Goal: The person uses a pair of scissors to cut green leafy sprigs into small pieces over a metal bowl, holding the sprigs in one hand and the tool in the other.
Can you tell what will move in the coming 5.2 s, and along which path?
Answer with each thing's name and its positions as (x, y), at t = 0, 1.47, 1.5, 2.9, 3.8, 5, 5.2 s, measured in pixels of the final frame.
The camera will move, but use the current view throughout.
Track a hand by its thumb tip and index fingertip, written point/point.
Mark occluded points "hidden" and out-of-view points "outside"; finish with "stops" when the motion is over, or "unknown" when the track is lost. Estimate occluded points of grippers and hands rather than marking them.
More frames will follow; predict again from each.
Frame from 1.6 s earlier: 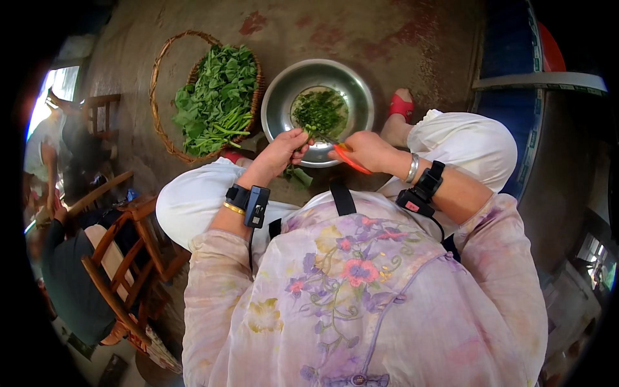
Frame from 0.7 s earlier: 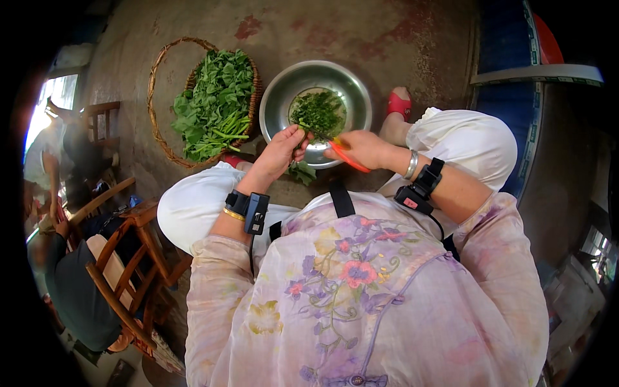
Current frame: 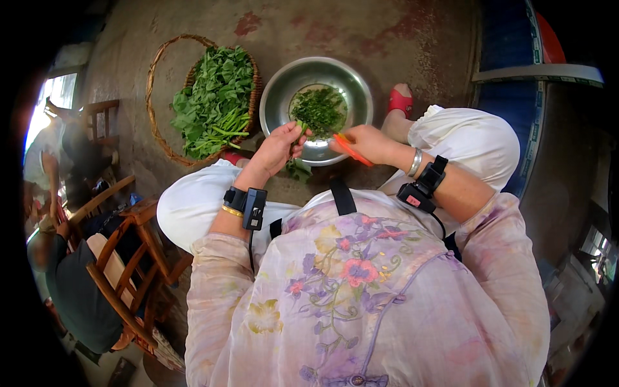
left hand: (302, 127)/(309, 135) (299, 131)/(307, 139) (301, 132)/(308, 140) (304, 136)/(311, 140) (307, 136)/(305, 143) (307, 135)/(314, 138) (311, 140)/(316, 144)

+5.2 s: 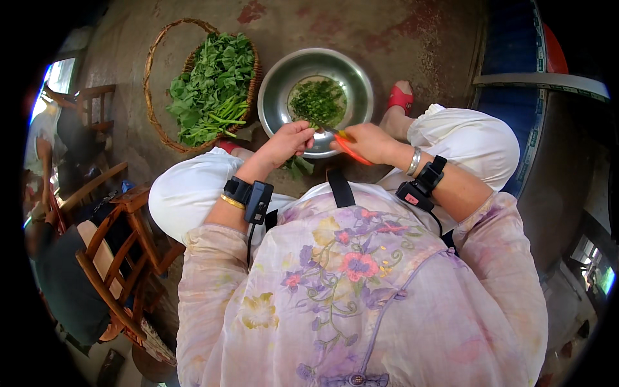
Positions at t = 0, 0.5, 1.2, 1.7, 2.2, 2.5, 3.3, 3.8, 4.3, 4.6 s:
orange-handled scissors: (340, 138) (342, 135) (340, 141) (344, 133) (343, 132) (341, 133) (346, 135) (327, 141) (326, 141) (341, 135)
bunch of green leafy sprigs: (295, 152) (297, 144) (295, 147) (296, 142) (299, 141) (303, 143) (297, 144) (290, 148) (281, 151) (291, 142)
left hand: (311, 131)/(316, 135) (304, 121)/(309, 120) (308, 127)/(311, 126) (307, 123)/(310, 121) (308, 121)/(313, 121) (308, 119)/(310, 119) (305, 125)/(308, 122) (295, 122)/(298, 130) (290, 126)/(292, 130) (298, 113)/(299, 125)
right hand: (334, 147)/(349, 145) (332, 142)/(350, 143) (332, 150)/(353, 152) (334, 140)/(356, 142) (336, 142)/(352, 139) (331, 145)/(350, 141) (337, 143)/(357, 146) (327, 148)/(330, 150) (323, 146)/(341, 147) (332, 142)/(340, 139)

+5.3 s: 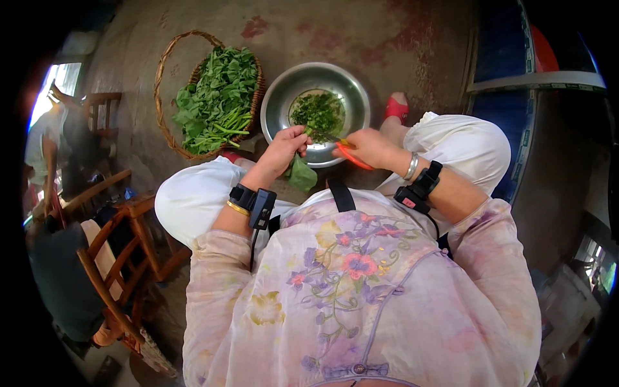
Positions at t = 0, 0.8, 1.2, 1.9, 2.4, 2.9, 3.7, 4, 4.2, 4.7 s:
left hand: (307, 135)/(313, 138) (302, 130)/(306, 136) (303, 132)/(308, 138) (303, 129)/(301, 115) (303, 130)/(301, 117) (304, 130)/(302, 119) (302, 125)/(301, 127) (300, 123)/(298, 124) stops
right hand: (335, 155)/(354, 152) (331, 153)/(348, 147) (333, 154)/(348, 148) (331, 148)/(348, 159) (330, 148)/(349, 164) (334, 154)/(351, 163) (330, 148)/(342, 161) stops

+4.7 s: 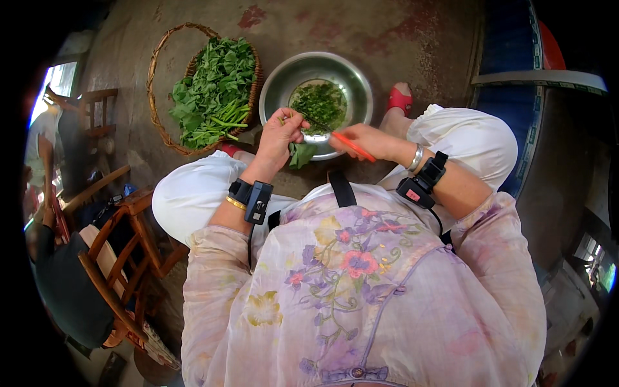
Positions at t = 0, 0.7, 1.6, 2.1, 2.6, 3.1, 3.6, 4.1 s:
right hand: (330, 144)/(340, 151) (333, 146)/(354, 145) stops

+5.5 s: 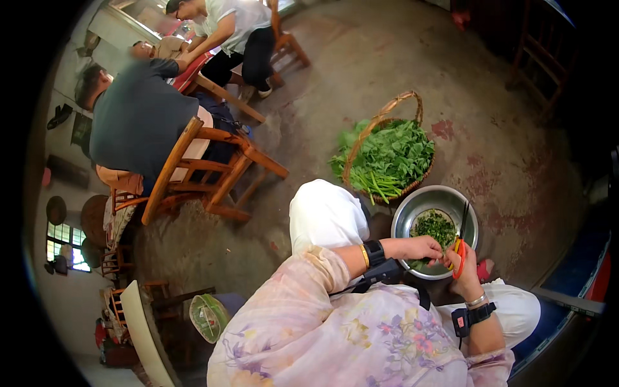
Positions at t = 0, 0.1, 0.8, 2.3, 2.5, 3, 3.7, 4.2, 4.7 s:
orange-handled scissors: (459, 246) (463, 247) (451, 254) (456, 255) (455, 255) (455, 257) (447, 255) stops
bunch of green leafy sprigs: (426, 260) (428, 260) (420, 237) (423, 242) (423, 244) (426, 239) (419, 240) stops
left hand: (443, 259)/(440, 265) (443, 257)/(441, 265) (436, 227)/(434, 233) (439, 234)/(437, 241) (442, 237)/(440, 244) (439, 238)/(439, 242) (436, 232)/(434, 239) stops
right hand: (450, 250)/(451, 251) (451, 250)/(452, 251) (444, 254)/(448, 264) (450, 256)/(449, 266) (450, 255)/(449, 263) (449, 256)/(448, 256) (442, 255)/(447, 267) stops

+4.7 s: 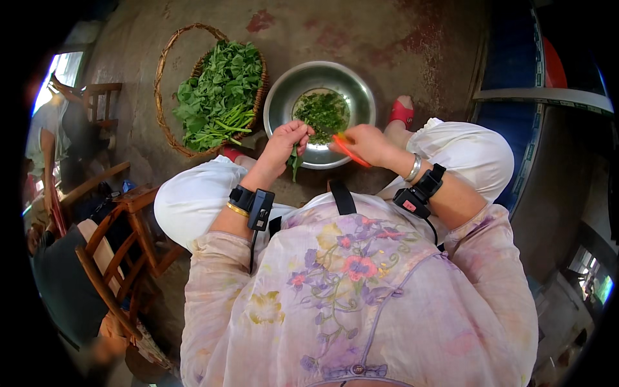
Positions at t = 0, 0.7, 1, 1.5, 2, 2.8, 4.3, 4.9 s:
bunch of green leafy sprigs: (295, 152) (301, 150) (298, 150) (297, 150) (297, 148) (297, 143) (297, 137) (301, 138)

